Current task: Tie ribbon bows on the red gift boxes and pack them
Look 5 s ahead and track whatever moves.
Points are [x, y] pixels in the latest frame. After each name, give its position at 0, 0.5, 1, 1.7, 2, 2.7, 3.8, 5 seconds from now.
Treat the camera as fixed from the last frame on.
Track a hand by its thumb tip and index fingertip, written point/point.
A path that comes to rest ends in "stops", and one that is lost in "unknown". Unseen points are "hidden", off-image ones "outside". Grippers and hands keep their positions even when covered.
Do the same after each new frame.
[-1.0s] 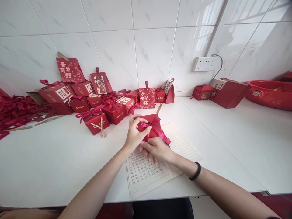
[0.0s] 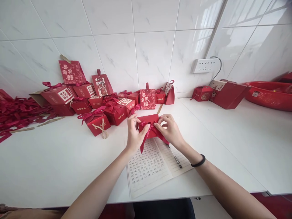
red gift box with cord handle: [149, 125] [148, 124] [150, 125] [148, 122] [149, 122] [149, 123] [149, 123] [153, 120]
left hand: [148, 125]/[141, 124] [143, 124]/[142, 127] [142, 124]/[141, 127] [142, 121]/[140, 123] [149, 123]/[142, 112] [152, 124]/[144, 114] [143, 121]/[142, 122] [151, 131]/[151, 132]
right hand: [153, 123]/[157, 127] [153, 122]/[157, 126] [158, 119]/[160, 125] [150, 134]/[146, 136] [147, 137]/[146, 139] [153, 135]/[155, 135] [157, 119]/[158, 121] [153, 133]/[165, 106]

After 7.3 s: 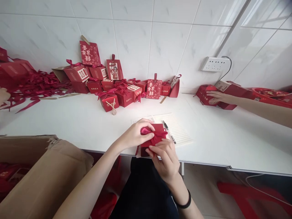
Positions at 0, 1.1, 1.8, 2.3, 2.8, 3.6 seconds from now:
red gift box with cord handle: [153, 139] [154, 136] [153, 138] [155, 138] [156, 139] [162, 139]
crimson satin ribbon: [152, 134] [153, 133] [153, 134] [154, 135] [155, 135] [159, 146]
left hand: [154, 135]/[154, 134] [155, 134]/[153, 135] [148, 127]/[144, 130] [144, 129]/[143, 136] [146, 129]/[144, 136] [151, 144]/[146, 124]
right hand: [150, 149]/[148, 148] [148, 159]/[150, 157] [158, 130]/[164, 135] [160, 129]/[165, 135] [163, 127]/[166, 133] [163, 154]/[186, 124]

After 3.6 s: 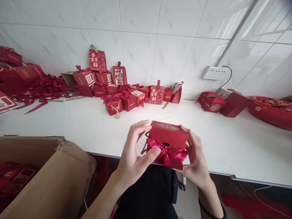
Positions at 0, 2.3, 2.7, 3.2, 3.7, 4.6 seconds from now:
red gift box with cord handle: [167, 144] [55, 135] [133, 143] [132, 147] [132, 147] [124, 156]
crimson satin ribbon: [165, 151] [49, 133] [132, 138] [133, 138] [136, 134] [125, 124]
left hand: [157, 149]/[153, 129] [67, 163]/[28, 113] [135, 150]/[126, 130] [126, 127]/[117, 135] [99, 121]/[95, 127] [108, 79]/[109, 85]
right hand: [168, 159]/[190, 130] [141, 152]/[141, 141] [136, 148]/[139, 156] [149, 139]/[149, 149] [182, 127]/[180, 131] [144, 79]/[142, 91]

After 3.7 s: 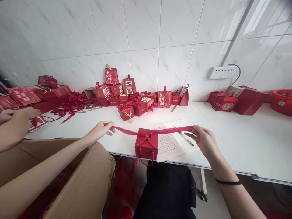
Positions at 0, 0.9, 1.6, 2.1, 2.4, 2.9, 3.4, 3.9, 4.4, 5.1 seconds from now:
crimson satin ribbon: [149, 133] [141, 122] [145, 139] [145, 138] [146, 138] [145, 137] [141, 133] [138, 133] stops
left hand: [119, 123]/[115, 128] [127, 91]/[128, 95] [143, 137]/[142, 138] [143, 135]/[143, 135] [143, 131]/[142, 132] [141, 128]/[142, 127] [129, 115]/[132, 122] [120, 104]/[127, 114] [122, 108]/[119, 123] [125, 110]/[125, 116]
right hand: [190, 124]/[189, 129] [152, 88]/[152, 96] [149, 136]/[149, 139] [147, 134]/[148, 136] [148, 133]/[149, 136] [149, 136]/[149, 138] [148, 137]/[148, 140] [147, 133]/[149, 135] [155, 134]/[157, 134] [158, 128]/[163, 127]

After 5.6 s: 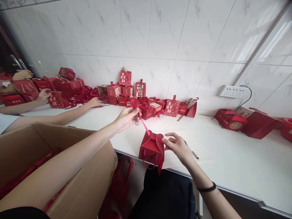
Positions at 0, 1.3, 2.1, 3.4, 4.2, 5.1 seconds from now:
crimson satin ribbon: [147, 131] [154, 106] [154, 101] [153, 108] [155, 111] [154, 127]
left hand: [141, 108]/[139, 114] [152, 99]/[149, 105] [154, 97]/[151, 101] [156, 99]/[157, 105] [157, 107]/[158, 111] [132, 117]/[131, 121]
right hand: [163, 137]/[165, 137] [153, 101]/[157, 100] [160, 99]/[158, 101] [163, 106]/[159, 111] [159, 110]/[154, 105] [183, 126]/[192, 115]

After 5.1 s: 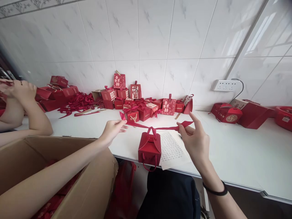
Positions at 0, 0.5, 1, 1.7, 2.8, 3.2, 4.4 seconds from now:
crimson satin ribbon: [151, 128] [152, 139] [151, 139] [150, 142] [150, 144] [149, 140] [148, 138]
right hand: [179, 125]/[188, 113] [192, 141]/[195, 132] [158, 139]/[163, 143] [159, 144]/[163, 152] [163, 146]/[169, 154] [157, 136]/[159, 142] [149, 138]/[148, 135]

